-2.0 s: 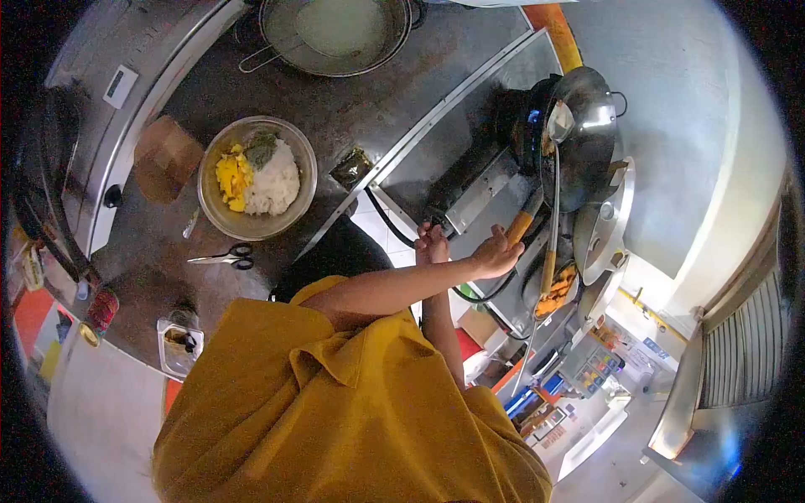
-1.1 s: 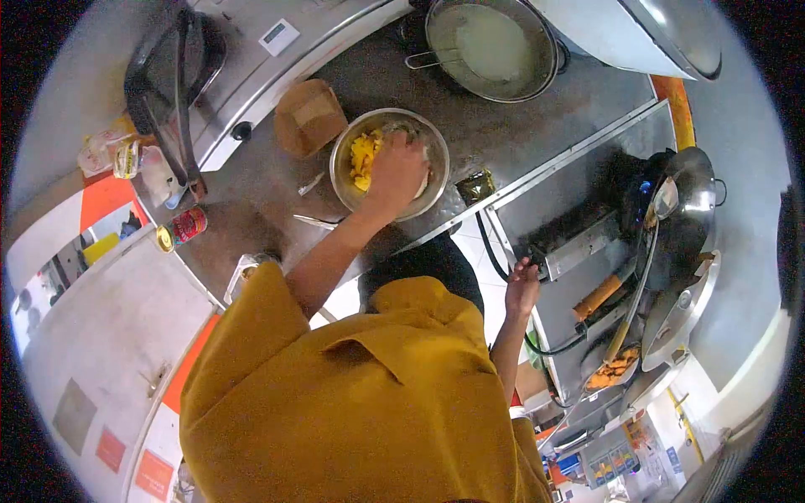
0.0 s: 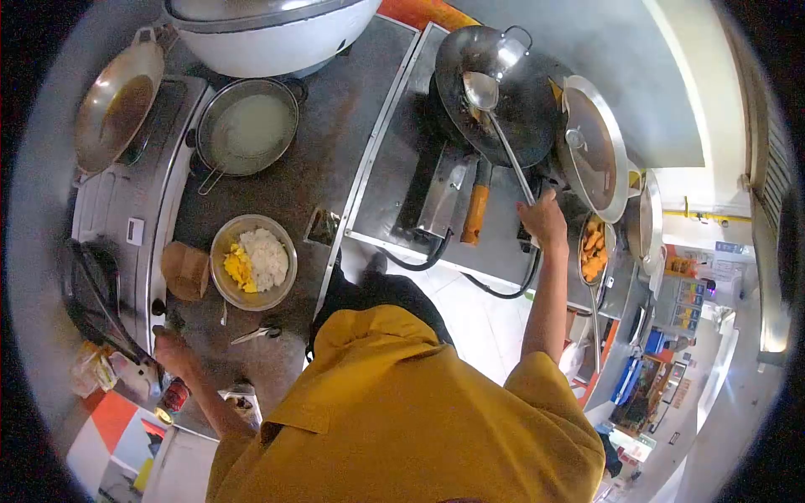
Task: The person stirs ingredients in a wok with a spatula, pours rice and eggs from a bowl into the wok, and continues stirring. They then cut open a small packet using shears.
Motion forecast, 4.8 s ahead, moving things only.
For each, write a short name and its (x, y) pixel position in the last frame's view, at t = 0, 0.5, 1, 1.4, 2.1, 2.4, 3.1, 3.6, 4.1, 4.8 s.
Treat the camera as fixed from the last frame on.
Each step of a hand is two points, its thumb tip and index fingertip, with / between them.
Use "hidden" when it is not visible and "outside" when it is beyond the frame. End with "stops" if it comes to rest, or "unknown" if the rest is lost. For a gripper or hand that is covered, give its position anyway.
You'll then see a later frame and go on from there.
long metal spatula with wooden handle: (513, 160) (498, 159) (498, 159) (509, 153) (559, 164) (561, 148) (560, 156) (563, 127) (580, 144) (560, 129)
left hand: (164, 327)/(163, 331) (188, 328)/(179, 333) (364, 282)/(355, 265) (493, 222)/(472, 214) (490, 223)/(483, 226) (491, 210)/(485, 213) (504, 215)/(497, 219) stops
right hand: (523, 204)/(547, 200) (418, 255)/(410, 258) (417, 262)/(412, 265) (523, 202)/(535, 202) (579, 228)/(585, 202) (579, 198)/(579, 190) (603, 181)/(589, 171) (589, 148)/(590, 143) (605, 158)/(603, 151) (591, 143)/(584, 136)

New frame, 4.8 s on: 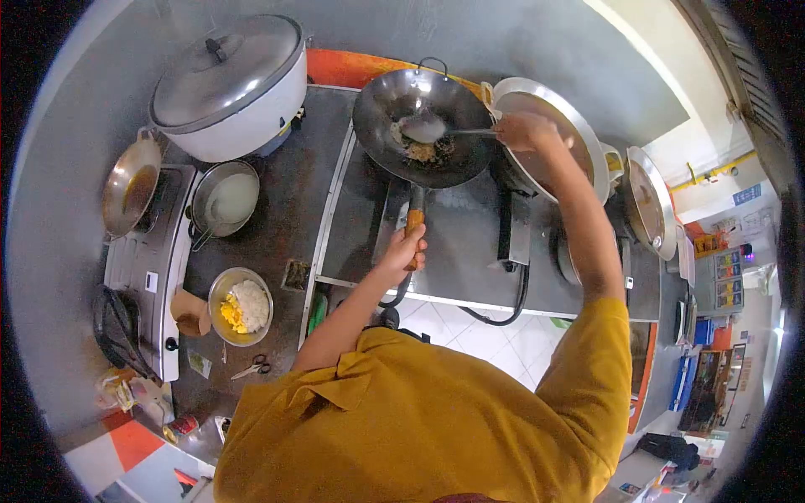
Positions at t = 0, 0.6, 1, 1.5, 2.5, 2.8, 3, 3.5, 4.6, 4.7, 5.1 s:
long metal spatula with wooden handle: (484, 132) (486, 129) (497, 128) (479, 141) (489, 146) (479, 141) (487, 144) (482, 140) (467, 127) (485, 141) (506, 132)
right hand: (509, 130)/(504, 128) (503, 123)/(508, 125) (512, 112)/(515, 112) (503, 130)/(519, 137) (510, 136)/(510, 136) (500, 145)/(505, 147) (507, 139)/(509, 139) (501, 135)/(515, 138) (496, 126)/(509, 129) (495, 126)/(511, 130) (517, 116)/(519, 110)

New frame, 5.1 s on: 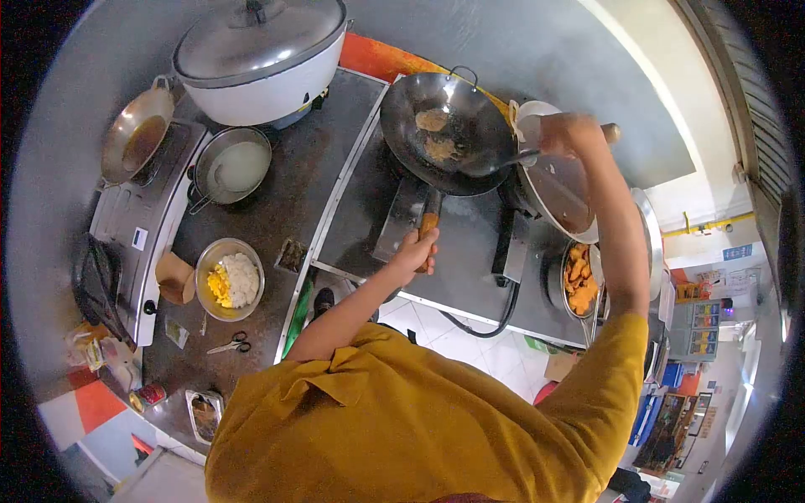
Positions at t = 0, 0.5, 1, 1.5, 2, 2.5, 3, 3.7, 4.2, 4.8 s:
long metal spatula with wooden handle: (528, 153) (504, 147) (467, 175) stops
small dark glossy sauce packet: (291, 255) (291, 255) (291, 255) (291, 255) (291, 257) (295, 256) (273, 277) (465, 196) (453, 143) (455, 170)
left hand: (438, 230)/(433, 239) (437, 230)/(433, 238) (428, 237)/(429, 245) (291, 346)/(293, 345) (251, 355)/(256, 354) (270, 333)/(273, 330) (288, 288)/(279, 263) (461, 220)/(457, 219) (461, 161)/(467, 172) (455, 164)/(461, 160)
right hand: (549, 142)/(551, 137) (526, 147)/(546, 157) (478, 201)/(481, 194) (478, 200)/(495, 187) (296, 246)/(301, 243) (288, 236)/(290, 233) (270, 270)/(264, 259) (474, 224)/(480, 216) (472, 162)/(474, 157) (463, 160)/(461, 152)

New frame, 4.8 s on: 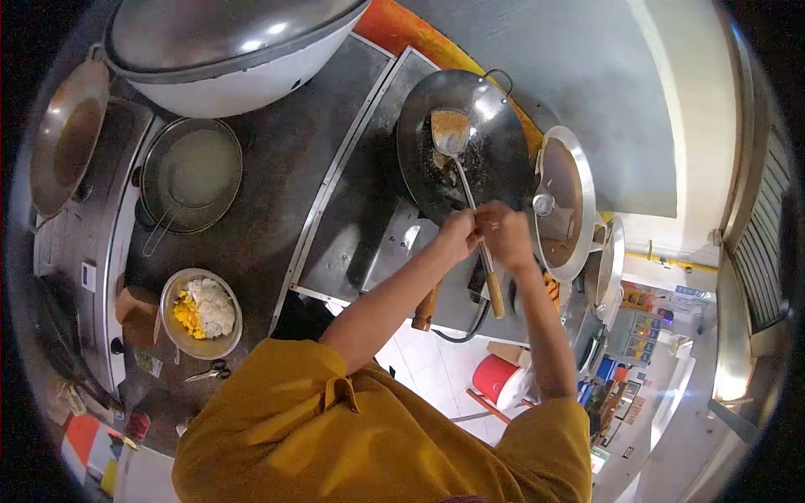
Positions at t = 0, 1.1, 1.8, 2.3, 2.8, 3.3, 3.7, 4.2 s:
small dark glossy sauce packet: (475, 224) (474, 202) (465, 196) (460, 175) (529, 201) (456, 387) (511, 353) hidden
left hand: (475, 211)/(483, 210) (478, 200)/(479, 203) (485, 202)/(488, 210) (479, 194)/(481, 198) (490, 358)/(470, 334) (415, 384)/(394, 378) (413, 400)/(398, 400) (345, 432)/(335, 429)
right hand: (491, 221)/(490, 211) (467, 193)/(473, 203) (460, 193)/(471, 203) (464, 176)/(474, 199) (519, 222)/(515, 219) (454, 389)/(453, 390) (507, 355)/(503, 355) (399, 367)/(397, 366)

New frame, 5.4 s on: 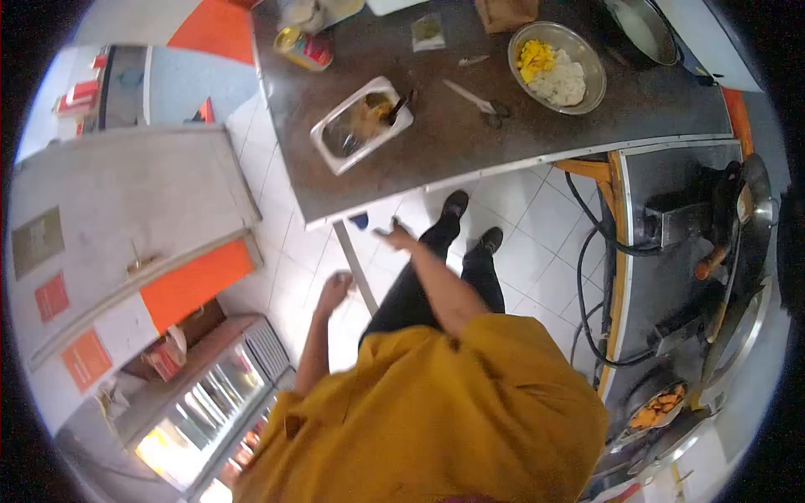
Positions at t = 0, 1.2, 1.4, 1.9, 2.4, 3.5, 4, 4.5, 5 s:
long metal spatula with wooden handle: (733, 264) (749, 286) (779, 304) hidden hidden hidden (774, 314) hidden hidden
left hand: (349, 277)/(350, 276) (692, 257)/(681, 245) (727, 267)/(714, 264) (722, 267)/(714, 274) (722, 271)/(712, 273) stops
right hand: (375, 232)/(392, 220) (731, 289)/(721, 299) (763, 311)/(757, 325) (763, 306)/(771, 291) (758, 303)/(766, 288) (761, 352)/(763, 343) (761, 350)/(758, 357) (777, 299)/(774, 315) unknown

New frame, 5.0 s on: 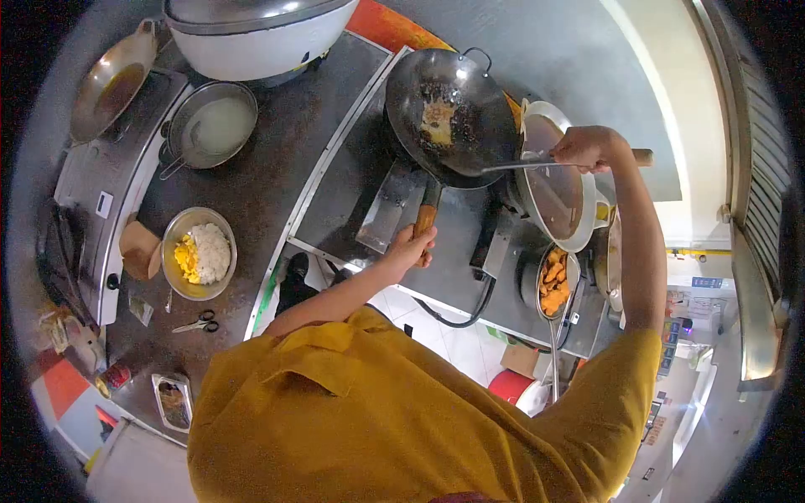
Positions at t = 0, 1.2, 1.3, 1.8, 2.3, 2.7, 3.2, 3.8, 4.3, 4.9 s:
long metal spatula with wooden handle: (541, 162) (511, 146) (527, 158) (537, 156) (538, 156) (547, 156) (554, 158) (521, 141) (514, 138) (508, 127)
right hand: (559, 162)/(568, 168) (537, 150)/(547, 158) (548, 154)/(558, 161) (562, 156)/(582, 160) (559, 150)/(578, 157) (570, 150)/(591, 157) (581, 149)/(599, 156) (538, 137)/(552, 142) (528, 142)/(541, 148) (527, 138)/(535, 136)

